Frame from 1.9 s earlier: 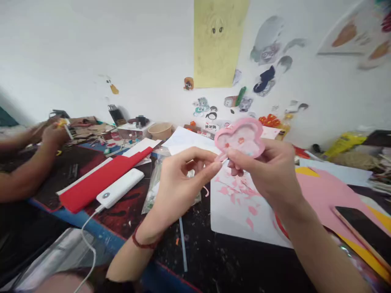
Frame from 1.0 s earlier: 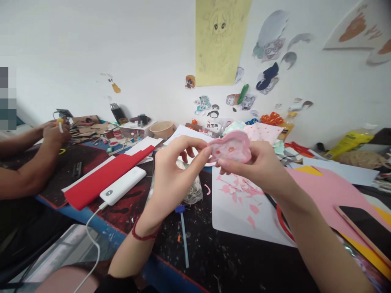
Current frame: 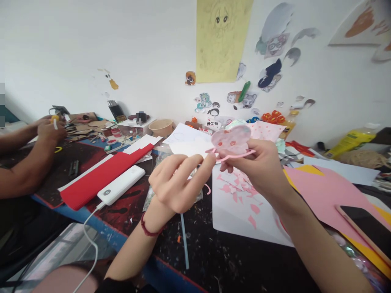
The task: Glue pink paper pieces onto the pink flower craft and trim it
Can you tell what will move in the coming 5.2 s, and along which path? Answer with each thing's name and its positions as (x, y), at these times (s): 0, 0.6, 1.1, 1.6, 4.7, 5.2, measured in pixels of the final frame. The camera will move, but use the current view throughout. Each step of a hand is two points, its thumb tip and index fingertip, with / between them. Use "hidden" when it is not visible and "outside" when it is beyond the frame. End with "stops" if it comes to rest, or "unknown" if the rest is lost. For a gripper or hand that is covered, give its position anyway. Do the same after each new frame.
pink flower craft with paper outline: (232, 142) (233, 150) (229, 142) (232, 140) (193, 167) (184, 183)
blue hot glue gun: (182, 218) (182, 218) (182, 218) (182, 218) (134, 184) (142, 181)
left hand: (206, 163)/(215, 159) (201, 174)/(217, 174) (203, 176)/(214, 176) (173, 192)/(175, 186) (151, 197)/(150, 193) (168, 191)/(158, 185)
right hand: (216, 156)/(222, 159) (216, 153)/(218, 156) (216, 154)/(223, 163) (217, 153)/(220, 155) (189, 178)/(191, 185) (179, 192)/(177, 190)

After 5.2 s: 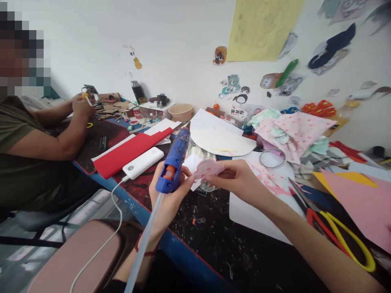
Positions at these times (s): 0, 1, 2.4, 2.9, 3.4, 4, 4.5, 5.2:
pink flower craft with paper outline: (208, 169) (222, 162) (230, 176) (241, 168) (249, 168) (250, 169) (249, 167) (249, 163)
blue hot glue gun: (174, 160) (208, 154) (214, 158) (209, 154) (209, 168) stops
left hand: (191, 175)/(181, 168) (209, 167)/(201, 155) (219, 170)/(215, 165) (209, 163)/(210, 167) (207, 174)/(202, 172) stops
right hand: (204, 178)/(200, 176) (217, 151)/(213, 157) (218, 183)/(220, 186) (230, 172)/(230, 174) (237, 170)/(238, 165) (240, 170)/(238, 164) unknown

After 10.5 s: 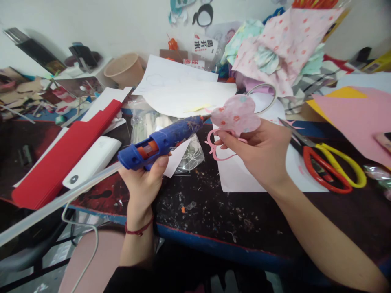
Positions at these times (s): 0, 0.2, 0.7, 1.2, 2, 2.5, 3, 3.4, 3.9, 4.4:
pink flower craft with paper outline: (236, 116) (238, 116) (238, 115) (237, 117) (231, 121) (239, 113) (233, 118) (223, 127) (211, 140) (210, 140)
blue hot glue gun: (160, 144) (162, 145) (173, 147) (175, 149) (160, 147) (161, 153) (162, 157) (161, 160) (175, 178) (175, 178)
left hand: (164, 154)/(163, 152) (166, 155)/(165, 153) (173, 157)/(168, 155) (178, 159)/(171, 160) (162, 159)/(161, 156) unknown
right hand: (221, 134)/(221, 129) (221, 133)/(221, 129) (223, 131)/(223, 128) (223, 132)/(222, 128) (218, 138)/(218, 134) (220, 131)/(223, 129) (219, 134)/(221, 132) (210, 146)/(209, 141) (206, 154)/(201, 157) (206, 163)/(201, 152)

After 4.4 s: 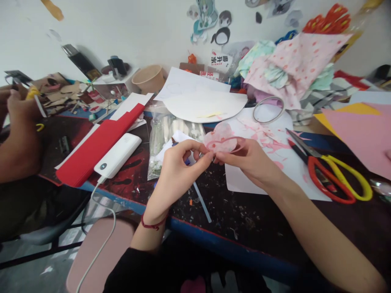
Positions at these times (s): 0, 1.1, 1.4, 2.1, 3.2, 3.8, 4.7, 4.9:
pink flower craft with paper outline: (221, 141) (223, 157) (222, 160) (224, 160) (221, 166) (216, 168) stops
left hand: (213, 153)/(208, 156) (209, 163)/(206, 170) (209, 164)/(206, 171) (213, 168)/(208, 170) (214, 157)/(212, 158) (209, 157)/(207, 161) stops
right hand: (216, 159)/(213, 151) (219, 154)/(220, 147) (221, 151)/(223, 151) (222, 150)/(224, 151) (220, 159)/(220, 156) (217, 161)/(218, 159) (216, 165)/(218, 160) (216, 165)/(218, 160)

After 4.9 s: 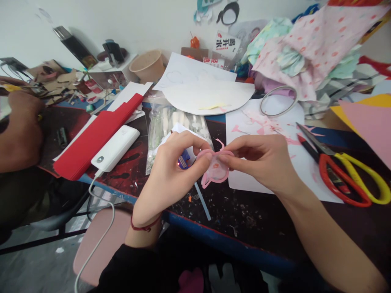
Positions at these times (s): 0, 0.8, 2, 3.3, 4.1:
left hand: (211, 152)/(210, 158) (209, 151)/(209, 155) (204, 157)/(204, 163) (208, 165)/(206, 169) (214, 163)/(210, 163)
right hand: (217, 162)/(220, 157) (218, 161)/(221, 155) (222, 156)/(225, 154) (222, 162)/(223, 154) (217, 166)/(219, 165)

